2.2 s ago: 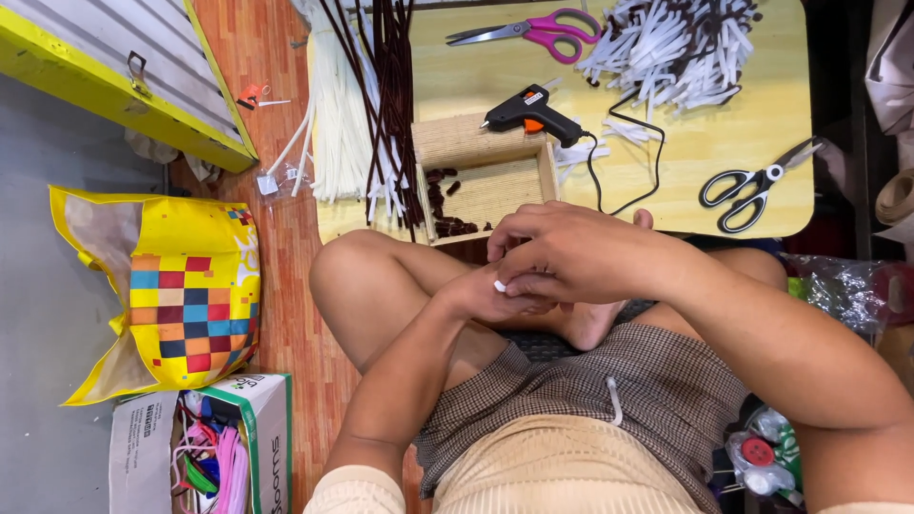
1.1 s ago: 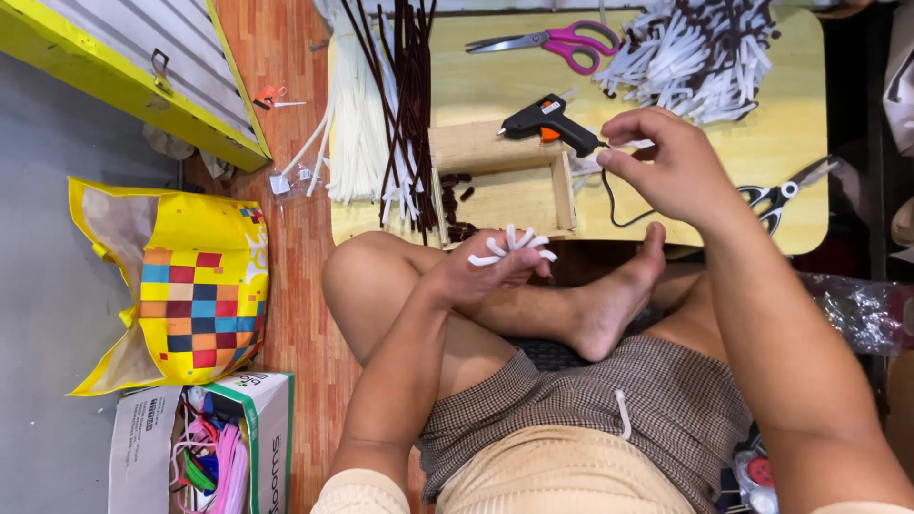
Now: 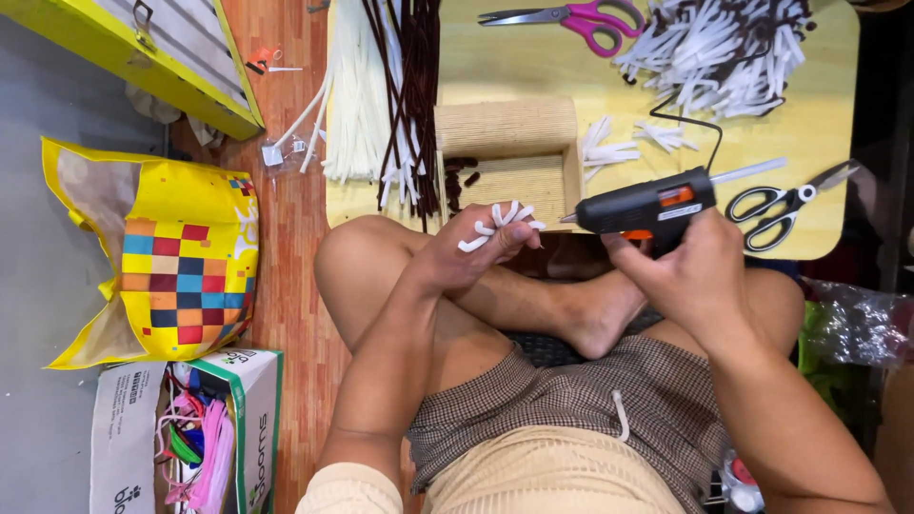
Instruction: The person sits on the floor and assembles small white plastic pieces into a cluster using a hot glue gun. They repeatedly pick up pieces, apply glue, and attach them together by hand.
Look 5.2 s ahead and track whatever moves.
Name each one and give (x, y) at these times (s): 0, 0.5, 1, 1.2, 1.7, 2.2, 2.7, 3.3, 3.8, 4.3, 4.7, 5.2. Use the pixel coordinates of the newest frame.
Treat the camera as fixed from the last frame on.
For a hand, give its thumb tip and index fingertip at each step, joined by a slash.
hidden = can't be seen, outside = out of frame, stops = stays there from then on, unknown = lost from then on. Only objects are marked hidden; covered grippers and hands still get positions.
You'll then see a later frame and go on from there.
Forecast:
black hot glue gun: (654, 208) (628, 218) (630, 218) (630, 220) (635, 221) (651, 217) (635, 216) (645, 216) (631, 218) (648, 219) (630, 226) (627, 221)
bunch of short white pipe cleaners: (501, 224) (500, 229) (502, 231) (502, 231) (502, 232) (513, 240) (514, 241) (520, 249) (522, 250) (532, 255) stops
left hand: (527, 226)/(535, 248) (530, 227)/(537, 250) (534, 230)/(540, 253) (534, 230)/(538, 251) (533, 229)/(541, 250) (541, 247)/(548, 262) (542, 248)/(548, 266) (549, 260)/(552, 275) (549, 261)/(553, 278) (552, 270)/(558, 284) (552, 272)/(557, 287) (558, 279)/(560, 295)
right hand: (615, 237)/(673, 249) (612, 249)/(650, 248) (621, 251)/(652, 242) (621, 253)/(647, 242) (627, 254)/(660, 247) (628, 246)/(674, 265) (626, 246)/(659, 252) (634, 249)/(668, 242) (628, 249)/(660, 230) (630, 253)/(668, 262) (633, 255)/(653, 245) (632, 244)/(668, 253)

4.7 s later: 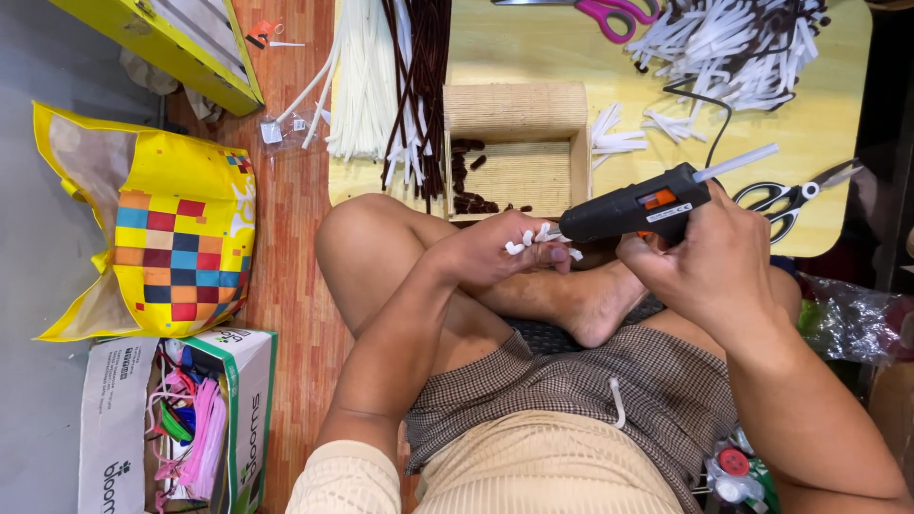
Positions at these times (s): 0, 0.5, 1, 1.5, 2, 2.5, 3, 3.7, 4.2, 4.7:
black hot glue gun: (646, 207) (643, 202) (633, 216) (629, 216) (646, 192) (621, 230) (621, 228) (585, 97) (567, 92) (559, 89)
bunch of short white pipe cleaners: (540, 240) (544, 241) (539, 246) (539, 246) (555, 252) (546, 267) (548, 267) (544, 257) (495, 227) (427, 173)
left hand: (560, 254)/(564, 270) (566, 261)/(566, 278) (565, 264)/(565, 275) (566, 266)/(570, 276) (571, 273)/(567, 289) (569, 284)/(557, 304) (568, 282)/(557, 302) (564, 276)/(553, 297) (524, 239)/(527, 266) (455, 170)/(475, 192)
right hand: (641, 240)/(662, 231) (641, 230)/(676, 239) (650, 244)/(680, 245) (646, 243)/(670, 229) (637, 217)/(672, 186) (642, 247)/(675, 238) (645, 248)/(676, 236) (576, 138)/(608, 119) (557, 134)/(596, 100) (539, 124)/(548, 100)

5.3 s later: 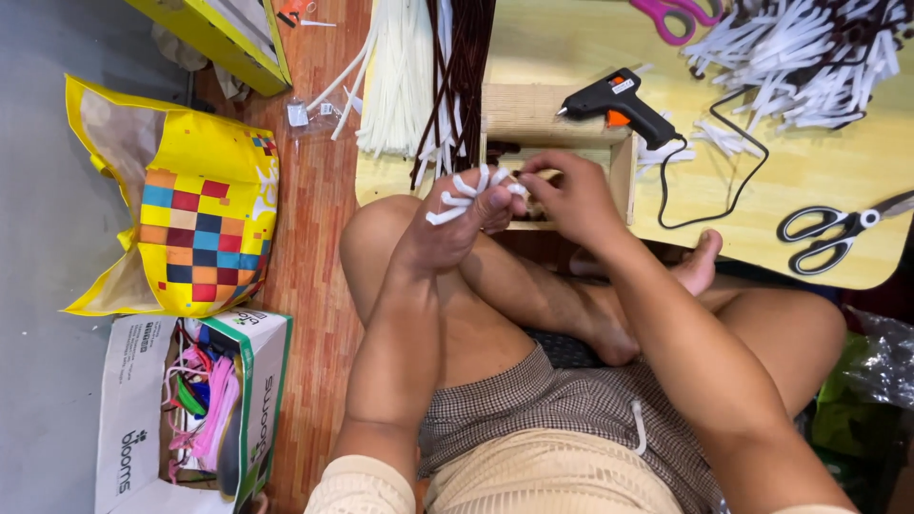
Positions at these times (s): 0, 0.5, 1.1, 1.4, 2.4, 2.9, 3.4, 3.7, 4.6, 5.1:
bunch of short white pipe cleaners: (471, 193) (501, 216) (509, 218) (508, 215) (458, 182) (511, 206) (518, 215) (521, 217) (465, 185) (526, 220)
small brown pipe cleaner piece: hidden (562, 211) (563, 210) (563, 210) (518, 172) (570, 203) (577, 215) (562, 202) (526, 172) (581, 230)
small brown pipe cleaner piece: hidden hidden hidden hidden hidden (605, 177) (556, 197) (556, 199) (503, 154) (569, 206)
left hand: (505, 186)/(520, 213) (551, 213)/(543, 236) (558, 213)/(540, 234) (558, 210)/(538, 234) (496, 171)/(505, 193) (553, 202)/(559, 214) (562, 212)/(551, 226) (565, 216)/(544, 233) (508, 175)/(495, 208) (569, 222)/(561, 241)
right hand: (527, 176)/(525, 164) (575, 215)/(572, 203) (575, 213)/(568, 212) (578, 210)/(577, 180) (505, 182)/(501, 169) (613, 174)/(619, 154) (558, 191)/(562, 173) (559, 198)/(567, 171) (499, 186)/(507, 168) (604, 184)/(604, 175)

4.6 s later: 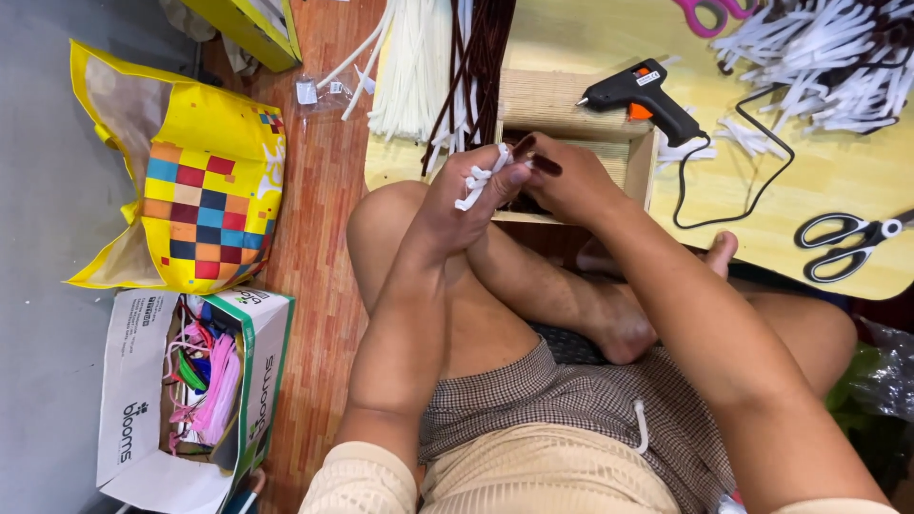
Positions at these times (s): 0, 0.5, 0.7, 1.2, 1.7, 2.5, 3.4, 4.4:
bunch of short white pipe cleaners: (481, 176) (543, 215) (556, 229) (555, 236) (557, 238) (462, 175) (553, 233) (555, 248)
small brown pipe cleaner piece: (546, 166) (599, 228) (608, 250) (610, 258) (610, 258) (528, 157) hidden hidden
small brown pipe cleaner piece: (523, 146) (588, 204) hidden hidden hidden (506, 139) hidden hidden
small brown pipe cleaner piece: hidden (626, 185) (602, 227) (596, 230) (592, 232) (486, 134) hidden hidden
small brown pipe cleaner piece: hidden hidden hidden hidden hidden hidden (592, 231) (572, 244)
left hand: (526, 168)/(511, 202) (587, 220)/(578, 238) (596, 243)/(582, 256) (594, 255)/(589, 266) (598, 254)/(590, 263) (512, 160)/(501, 195) (584, 255)/(572, 279) (582, 272)/(553, 288)
right hand: (513, 178)/(523, 160) (625, 183)/(626, 173) (610, 218)/(597, 194) (593, 222)/(581, 220) (583, 225)/(586, 223) (537, 165)/(524, 142) (600, 222)/(582, 218) (570, 239)/(578, 234)

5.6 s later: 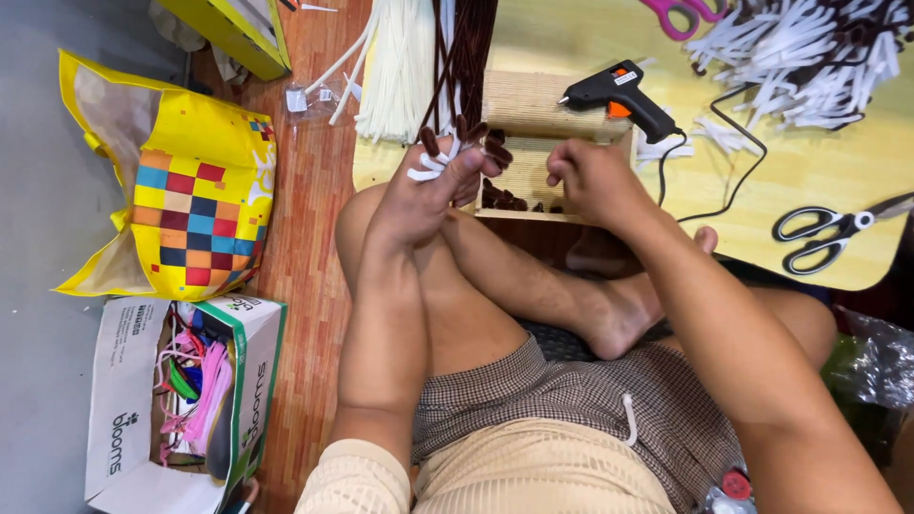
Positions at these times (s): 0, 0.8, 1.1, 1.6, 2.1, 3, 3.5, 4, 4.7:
bunch of short white pipe cleaners: (436, 161) (467, 165) (504, 188) (512, 200) (516, 203) (510, 203) (458, 148) (466, 143) (490, 147)
small brown pipe cleaner piece: (498, 151) (520, 168) (550, 202) hidden hidden (558, 212) (508, 135) (511, 133) (533, 143)
small brown pipe cleaner piece: (494, 137) (505, 147) (541, 178) hidden hidden (550, 189) (486, 118) (491, 117) (516, 125)
small brown pipe cleaner piece: (477, 133) (486, 139) (530, 169) hidden hidden (541, 180) (470, 115) (477, 114) (504, 120)
small brown pipe cleaner piece: (430, 141) (467, 148) (513, 169) hidden hidden (528, 184) (452, 126) (461, 124) (490, 126)
small brown pipe cleaner piece: hidden hidden (584, 166) (522, 185) (523, 192) (512, 188) (439, 139) (449, 135) (477, 136)
small brown pipe cleaner piece: hidden hidden hidden hidden hidden hidden hidden (518, 169) (570, 155)
left hand: (474, 154)/(491, 178) (500, 161)/(494, 196) (537, 190)/(534, 219) (545, 214)/(533, 229) (540, 214)/(540, 223) (541, 204)/(544, 227) (489, 141)/(504, 165) (495, 135)/(507, 163) (518, 142)/(528, 165)
right hand: (550, 164)/(553, 172) (532, 156)/(531, 144) (591, 158)/(594, 138) (521, 199)/(524, 191) (521, 189)/(522, 181) (601, 123)/(617, 60) (507, 190)/(503, 183) (526, 180)/(529, 163) (572, 158)/(576, 146)

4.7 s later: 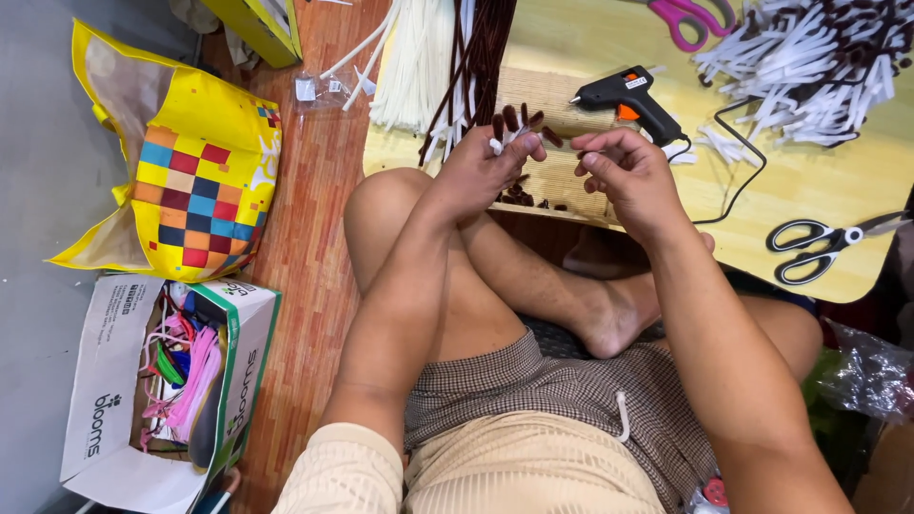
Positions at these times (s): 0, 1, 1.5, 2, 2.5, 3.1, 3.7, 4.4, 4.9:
bunch of short white pipe cleaners: (508, 138) (532, 210) (531, 213) (539, 220) (547, 225) (549, 227) (565, 233) (568, 243) (564, 237)
small brown pipe cleaner piece: (551, 137) hidden hidden (562, 256) hidden hidden hidden (592, 276) hidden
small brown pipe cleaner piece: (583, 154) (538, 208) (532, 209) (526, 210) (527, 217) (529, 221) (536, 223) (543, 234) (543, 231)
left hand: (537, 135)/(544, 159) (559, 227)/(535, 241) (559, 227)/(543, 243) (560, 240)/(554, 257) (566, 246)/(540, 266) (562, 248)/(552, 274) (585, 259)/(573, 274) (586, 266)/(577, 278) (586, 258)/(571, 280)
right hand: (584, 157)/(589, 146) (541, 206)/(540, 201) (542, 218)/(536, 164) (551, 224)/(542, 181) (543, 238)/(533, 162) (623, 172)/(618, 183) (595, 247)/(597, 209) (599, 247)/(588, 210) (726, 174)/(691, 185)

